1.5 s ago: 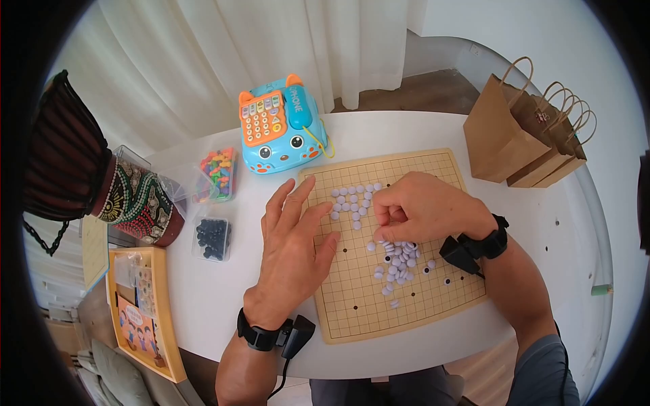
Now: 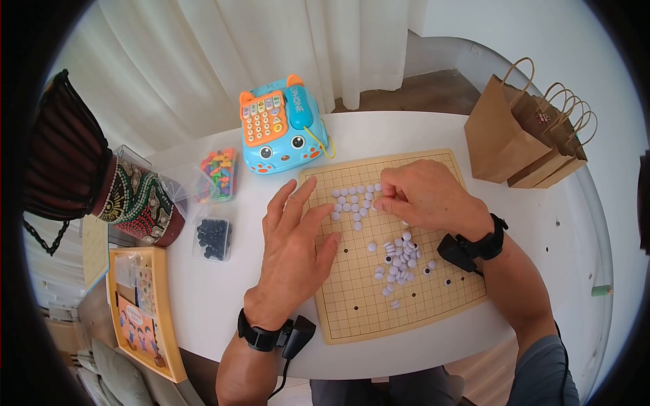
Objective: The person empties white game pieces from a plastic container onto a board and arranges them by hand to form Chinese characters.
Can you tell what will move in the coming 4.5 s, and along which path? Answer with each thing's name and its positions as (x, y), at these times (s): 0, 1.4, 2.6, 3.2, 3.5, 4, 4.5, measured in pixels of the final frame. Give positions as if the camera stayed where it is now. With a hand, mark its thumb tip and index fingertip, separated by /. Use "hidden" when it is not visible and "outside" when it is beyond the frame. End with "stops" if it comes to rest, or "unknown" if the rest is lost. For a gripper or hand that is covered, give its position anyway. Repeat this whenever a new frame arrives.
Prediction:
left hand: (331, 238)/(328, 210) (370, 271)/(392, 259) (353, 265)/(354, 259) (348, 255)/(346, 250) (341, 250)/(336, 246) (331, 241)/(326, 235) (331, 242)/(328, 238)
right hand: (380, 205)/(399, 200) (424, 222)/(413, 213) (420, 246)/(413, 241) (421, 245)/(415, 241) (420, 240)/(416, 239) (418, 240)/(413, 238) (418, 236)/(413, 233)

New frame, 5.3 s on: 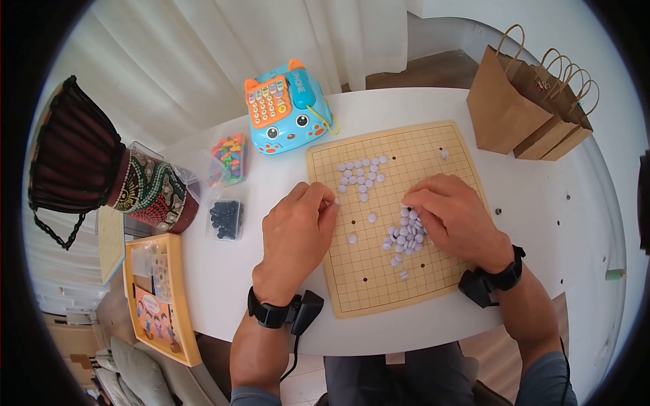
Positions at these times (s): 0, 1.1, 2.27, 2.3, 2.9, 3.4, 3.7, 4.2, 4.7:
white game piece: (372, 218) (368, 212) (372, 197) (372, 197) (372, 197) (372, 197) (372, 197) (371, 194) (370, 192)
white game piece: (352, 239) (352, 239) (352, 239) (352, 239) (352, 239) (352, 239) (352, 239) (348, 219) (344, 200)
white game piece: hidden hidden hidden hidden (384, 248) (375, 232) (376, 220) (376, 201) (376, 197)
left hand: (331, 208)/(326, 204) (334, 213)/(335, 205) (345, 231)/(337, 219) (348, 237)/(339, 225) (346, 210)/(332, 202) (346, 212)/(341, 205) (325, 205)/(326, 196) (334, 210)/(336, 201) (334, 211)/(338, 198)
right hand: (420, 210)/(414, 205) (395, 266)/(386, 245) (398, 250)/(389, 232) (399, 249)/(390, 232) (399, 266)/(399, 258) (399, 250)/(392, 234) (394, 270)/(391, 255) (397, 251)/(389, 230) (393, 256)/(389, 234)

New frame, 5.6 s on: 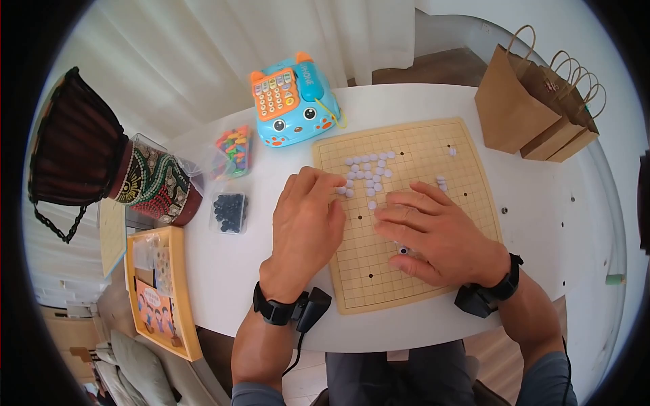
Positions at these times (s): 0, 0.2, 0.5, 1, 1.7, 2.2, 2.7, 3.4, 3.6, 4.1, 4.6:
white game piece: (372, 205) (367, 200) (368, 200) (363, 196) stops
left hand: (333, 201)/(339, 182) (336, 203)/(339, 185) (344, 198)/(338, 174) (344, 199)/(339, 180) (347, 201)/(347, 189) (342, 203)/(346, 186) (340, 200)/(345, 186) (353, 205)/(355, 191) (351, 203)/(352, 187) (351, 204)/(350, 190) (355, 207)/(356, 198)
right hand: (392, 263)/(388, 232) (389, 264)/(382, 235) (391, 258)/(382, 230) (386, 263)/(374, 228) (384, 263)/(375, 226) (385, 262)/(374, 223) (384, 261)/(374, 224) (386, 253)/(379, 219) (390, 246)/(383, 213) stops

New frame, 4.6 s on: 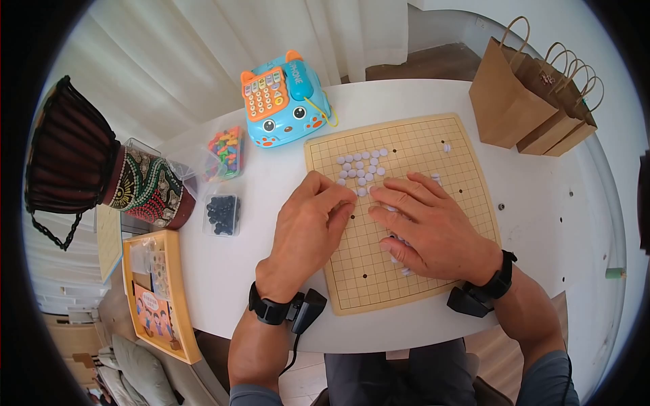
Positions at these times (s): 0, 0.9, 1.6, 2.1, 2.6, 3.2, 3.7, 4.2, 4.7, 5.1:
left hand: (347, 206)/(348, 197) (348, 208)/(354, 196) (334, 200)/(332, 181) (333, 200)/(333, 185) (337, 203)/(346, 186) (340, 202)/(347, 188) (349, 205)/(352, 190) (352, 205)/(355, 192) (352, 205)/(354, 191) (348, 203)/(349, 193)

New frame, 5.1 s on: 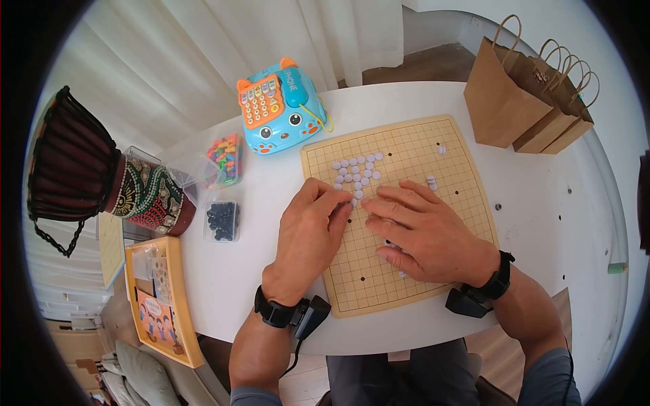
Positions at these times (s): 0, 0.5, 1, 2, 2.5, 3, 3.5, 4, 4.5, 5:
white game piece: hidden hidden hidden (393, 222) (388, 213) (383, 206) (384, 205) (385, 205) (386, 204) (378, 205)
left hand: (344, 207)/(345, 197) (344, 207)/(345, 197) (334, 212)/(329, 192) unknown

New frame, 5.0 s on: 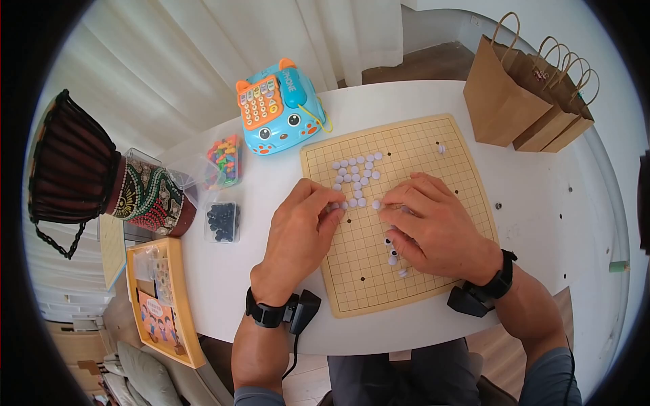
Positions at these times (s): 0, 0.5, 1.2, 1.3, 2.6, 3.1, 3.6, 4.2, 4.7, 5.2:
right hand: (393, 232)/(389, 219) (395, 231)/(390, 221) (404, 231)/(401, 226) (402, 229)/(399, 224) (399, 225)/(388, 206) (409, 214)/(400, 202) (413, 213)/(406, 207) (410, 215)/(398, 201) (411, 214)/(399, 197) (410, 217)/(394, 197)

